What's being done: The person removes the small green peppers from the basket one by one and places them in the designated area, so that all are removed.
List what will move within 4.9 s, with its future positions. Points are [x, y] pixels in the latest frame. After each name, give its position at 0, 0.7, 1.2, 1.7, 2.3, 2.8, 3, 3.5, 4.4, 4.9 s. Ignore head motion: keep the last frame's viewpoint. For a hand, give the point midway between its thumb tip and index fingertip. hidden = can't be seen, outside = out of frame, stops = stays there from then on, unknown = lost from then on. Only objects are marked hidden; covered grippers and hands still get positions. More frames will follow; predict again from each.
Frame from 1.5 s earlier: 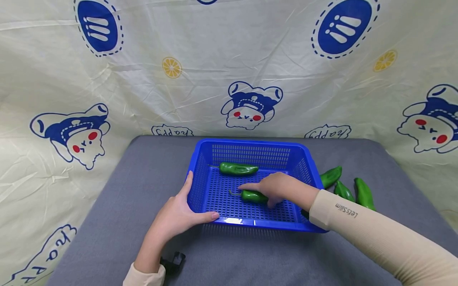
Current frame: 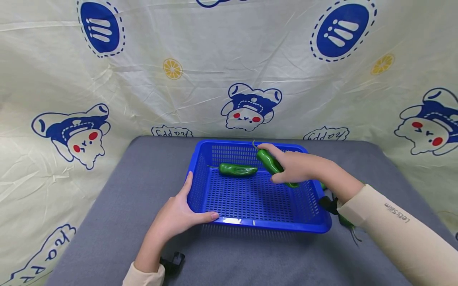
small green pepper: [274, 165] [330, 165] [347, 177] [342, 192] [330, 195] stops
right hand: [272, 163] [325, 157] [344, 169] [343, 182] [330, 186] [332, 177] [334, 158] [275, 144] [244, 168] [244, 173]

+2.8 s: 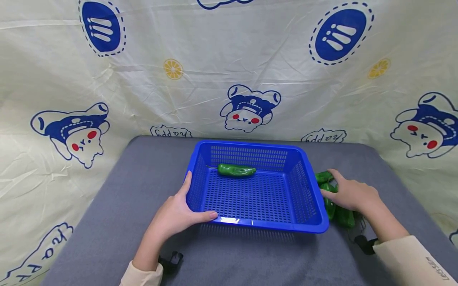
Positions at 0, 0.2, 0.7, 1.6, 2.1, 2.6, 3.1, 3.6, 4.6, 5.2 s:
small green pepper: [236, 171] [236, 171] [236, 171] [236, 171] [235, 171] [234, 178] [236, 183] [240, 184] [244, 176] [284, 171]
right hand: [330, 178] [331, 159] [273, 145] [243, 169] [243, 174] [240, 177] [240, 182] [241, 180] [240, 176] [275, 167]

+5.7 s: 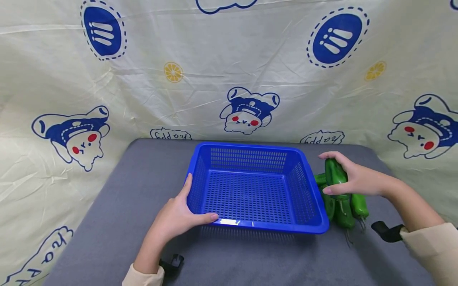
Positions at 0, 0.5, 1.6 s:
small green pepper: [336, 179] [339, 191] [336, 202]
right hand: [328, 171] [333, 182] [332, 185]

